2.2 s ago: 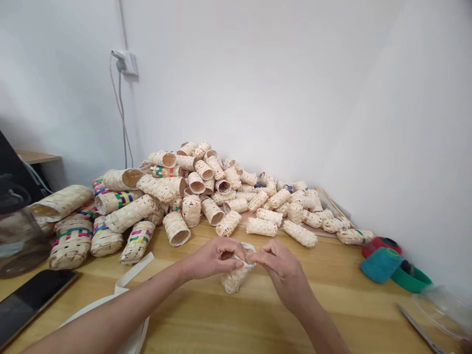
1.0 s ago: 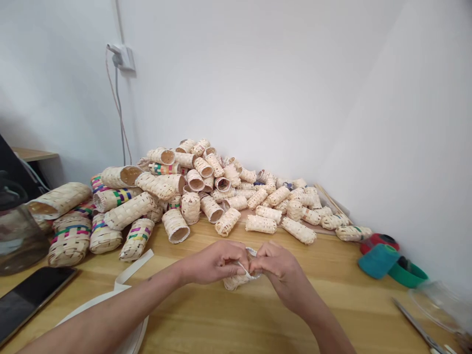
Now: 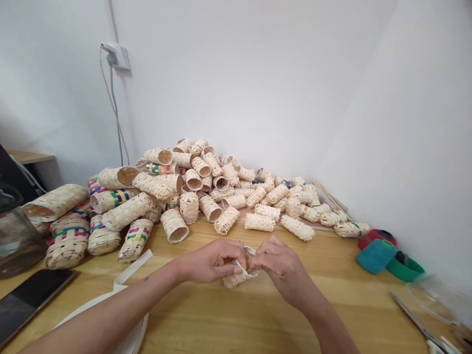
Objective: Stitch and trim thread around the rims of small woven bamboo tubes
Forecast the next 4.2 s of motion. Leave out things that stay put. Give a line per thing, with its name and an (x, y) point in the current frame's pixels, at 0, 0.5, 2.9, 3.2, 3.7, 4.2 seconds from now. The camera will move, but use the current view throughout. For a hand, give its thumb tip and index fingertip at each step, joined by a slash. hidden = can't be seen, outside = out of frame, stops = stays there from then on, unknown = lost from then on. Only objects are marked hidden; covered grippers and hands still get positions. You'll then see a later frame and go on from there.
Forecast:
small woven bamboo tube with white rim: (237, 273) (235, 270) (240, 263) stops
sewing needle with thin thread: (249, 266) (249, 255) (280, 289) (247, 272) (242, 301) (252, 249)
left hand: (247, 272)/(246, 277) (246, 263)/(244, 266) (243, 256)/(249, 258) (242, 252)/(249, 251) (238, 246)/(244, 245) (240, 250)/(246, 250)
right hand: (257, 258)/(249, 272) (256, 253)/(247, 258) (287, 304)/(282, 296) (243, 281)/(241, 271) (247, 309)/(239, 315) (254, 249)/(250, 256)

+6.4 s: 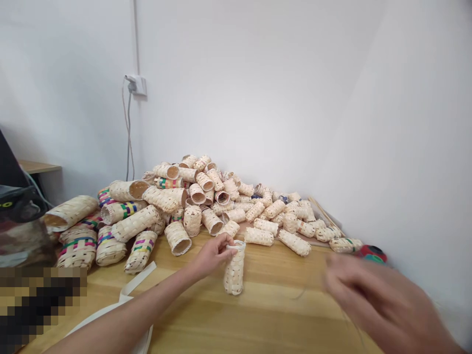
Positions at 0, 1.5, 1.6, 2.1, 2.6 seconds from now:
small woven bamboo tube with white rim: (235, 268) (236, 279) (236, 279) (237, 281) (238, 285)
sewing needle with thin thread: (313, 275) (252, 271) (252, 271) hidden hidden
left hand: (238, 251)/(234, 250) (248, 271)/(245, 282) (248, 271)/(245, 283) (248, 273)/(247, 285) (248, 274)/(248, 286)
right hand: (312, 256)/(320, 273) (258, 268)/(253, 278) (258, 268)/(253, 279) (255, 270)/(252, 282) (252, 273)/(254, 289)

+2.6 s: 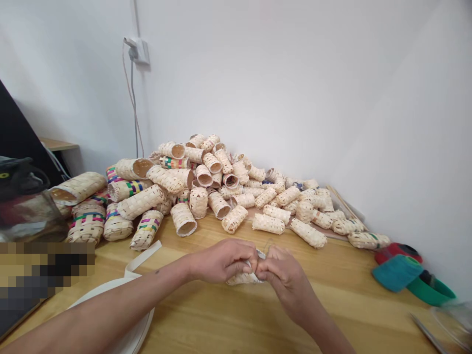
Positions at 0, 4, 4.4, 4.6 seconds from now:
small woven bamboo tube with white rim: (243, 276) (239, 261) (238, 258) (237, 267)
left hand: (256, 267)/(254, 278) (248, 246)/(249, 247) (246, 241)/(242, 246) (249, 251)/(246, 259)

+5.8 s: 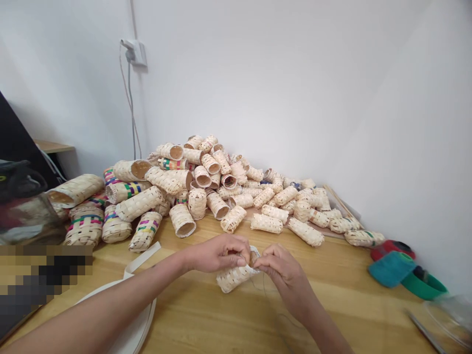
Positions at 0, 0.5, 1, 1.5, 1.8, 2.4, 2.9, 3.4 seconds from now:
left hand: (252, 266)/(248, 273) (250, 269)/(248, 273) (249, 270)/(248, 274) (253, 275)/(250, 280) (251, 269)/(250, 273) (251, 271)/(249, 275) stops
right hand: (262, 264)/(252, 269) (263, 263)/(253, 268) (262, 264)/(252, 270) (259, 267)/(254, 281) (257, 264)/(250, 275) stops

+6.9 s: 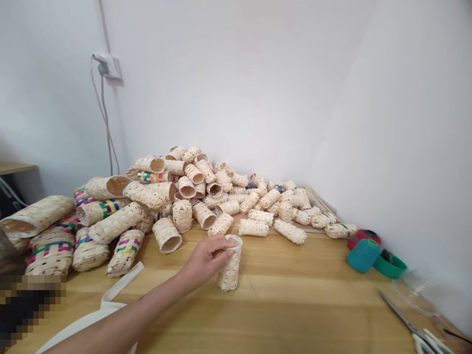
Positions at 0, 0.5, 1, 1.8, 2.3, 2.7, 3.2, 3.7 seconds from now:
small woven bamboo tube with white rim: (230, 265) (228, 262) (231, 262) (223, 268) (225, 272) (225, 274) (225, 280) (230, 282)
sewing needle with thin thread: hidden (241, 278) (346, 258) (247, 254) (242, 259) (241, 264) (242, 272) (243, 276)
left hand: (234, 250)/(239, 250) (234, 250)/(239, 249) (233, 250)/(241, 246) (234, 253)/(235, 260) (236, 264)/(237, 267) (236, 268)/(240, 271) (237, 277)/(241, 281) (240, 281)/(242, 287)

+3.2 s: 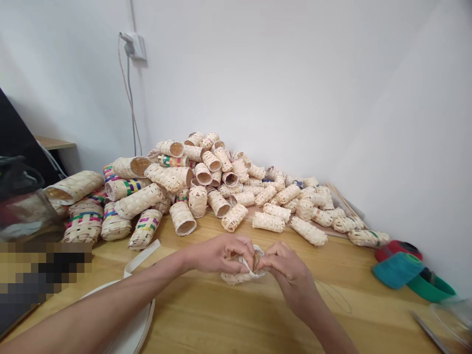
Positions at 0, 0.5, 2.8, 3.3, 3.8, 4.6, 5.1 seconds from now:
small woven bamboo tube with white rim: (240, 273) (245, 276) (242, 247) (246, 248) (247, 253) (246, 255) (241, 265)
sewing needle with thin thread: (257, 267) (258, 272) hidden (254, 260) (306, 304) (305, 294) hidden
left hand: (254, 272)/(256, 277) (256, 278)/(257, 284) (245, 235)/(249, 236) (250, 246)/(257, 246) (251, 248)/(257, 248) (252, 250)/(258, 249) (252, 250)/(253, 248)
right hand: (265, 261)/(256, 271) (265, 267)/(256, 281) unknown

